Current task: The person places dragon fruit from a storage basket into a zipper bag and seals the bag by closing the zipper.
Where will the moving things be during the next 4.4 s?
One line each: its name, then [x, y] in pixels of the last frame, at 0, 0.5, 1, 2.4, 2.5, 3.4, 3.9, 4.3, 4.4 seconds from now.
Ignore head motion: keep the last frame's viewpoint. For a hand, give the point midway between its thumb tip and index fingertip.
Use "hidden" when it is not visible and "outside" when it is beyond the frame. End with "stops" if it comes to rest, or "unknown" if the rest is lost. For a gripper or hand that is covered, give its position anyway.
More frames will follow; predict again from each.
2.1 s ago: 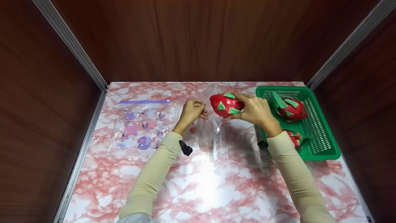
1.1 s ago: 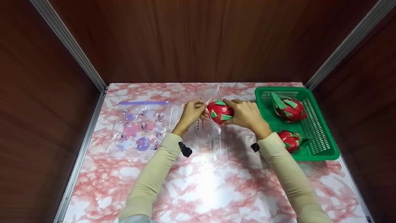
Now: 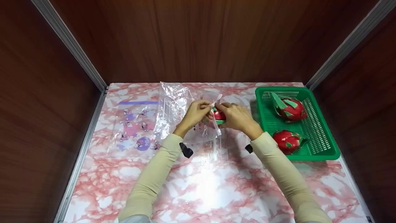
red dragon fruit with green leaves: [217, 116] [214, 121] [211, 123] [210, 123] [210, 123] [210, 123] [206, 122] [200, 125] [198, 125]
right hand: [220, 114] [219, 120] [220, 125] [219, 114] [221, 114] [226, 119] [221, 116] [218, 118] [218, 118]

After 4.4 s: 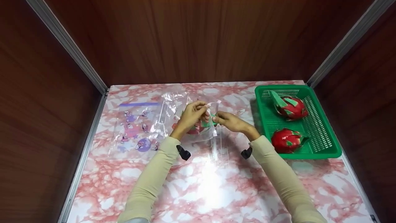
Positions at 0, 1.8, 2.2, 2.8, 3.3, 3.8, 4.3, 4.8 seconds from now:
red dragon fruit with green leaves: [197, 126] hidden [183, 121] [190, 124] stops
clear zipper bag with pink zip: [186, 115] [199, 119] [199, 119] [199, 118] [200, 117] [202, 114] stops
left hand: [213, 105] [212, 102] [211, 101] [209, 99] [208, 97] [205, 95] stops

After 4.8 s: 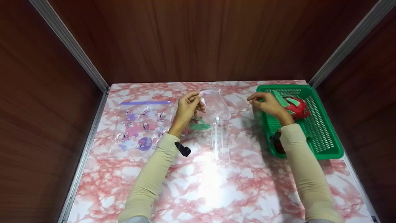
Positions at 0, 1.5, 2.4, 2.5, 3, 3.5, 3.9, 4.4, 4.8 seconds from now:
right hand: [252, 99] [272, 95] [283, 98] [285, 98] [289, 98] [292, 100] [293, 102] [294, 104] [296, 106]

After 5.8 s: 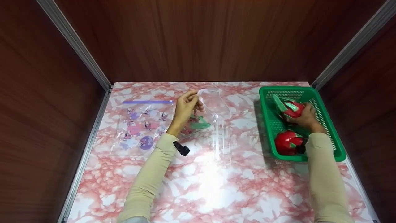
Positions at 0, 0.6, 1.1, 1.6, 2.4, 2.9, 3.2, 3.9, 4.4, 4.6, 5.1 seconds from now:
red dragon fruit with long green leaves: [292, 110] [292, 110] [291, 111] [290, 112] [290, 107] [291, 105] [292, 103] [291, 100] [287, 99] [286, 98] [283, 97]
right hand: [300, 109] [299, 111] [298, 112] [295, 111] [294, 106] [295, 105] [295, 104] [294, 100] [291, 98] [290, 97] [288, 96]

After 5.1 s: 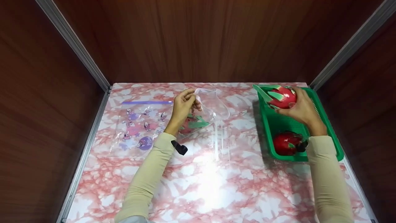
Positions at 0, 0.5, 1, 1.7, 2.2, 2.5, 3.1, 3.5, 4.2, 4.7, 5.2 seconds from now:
red dragon fruit with long green leaves: [282, 98] [279, 98] [276, 100] [270, 100] [263, 100] [258, 101] [250, 103] [245, 103] [238, 102] [235, 103] [232, 103]
right hand: [286, 97] [285, 97] [281, 99] [275, 99] [269, 99] [263, 101] [255, 103] [251, 103] [243, 103] [240, 103] [237, 103]

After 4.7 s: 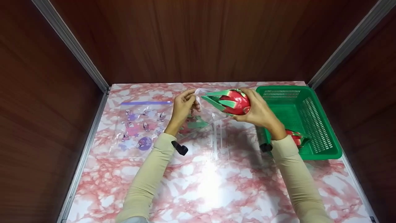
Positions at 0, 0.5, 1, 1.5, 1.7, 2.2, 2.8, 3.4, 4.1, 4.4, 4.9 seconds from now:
red dragon fruit with long green leaves: [233, 102] [230, 102] [226, 103] [222, 104] [221, 103] [220, 101] [218, 100] [215, 100] stops
left hand: [199, 91] [199, 90] [200, 91] [202, 92] [203, 93] [206, 94] stops
right hand: [239, 103] [235, 102] [232, 103] [227, 103] [225, 103] [224, 100] [221, 98] [217, 99] stops

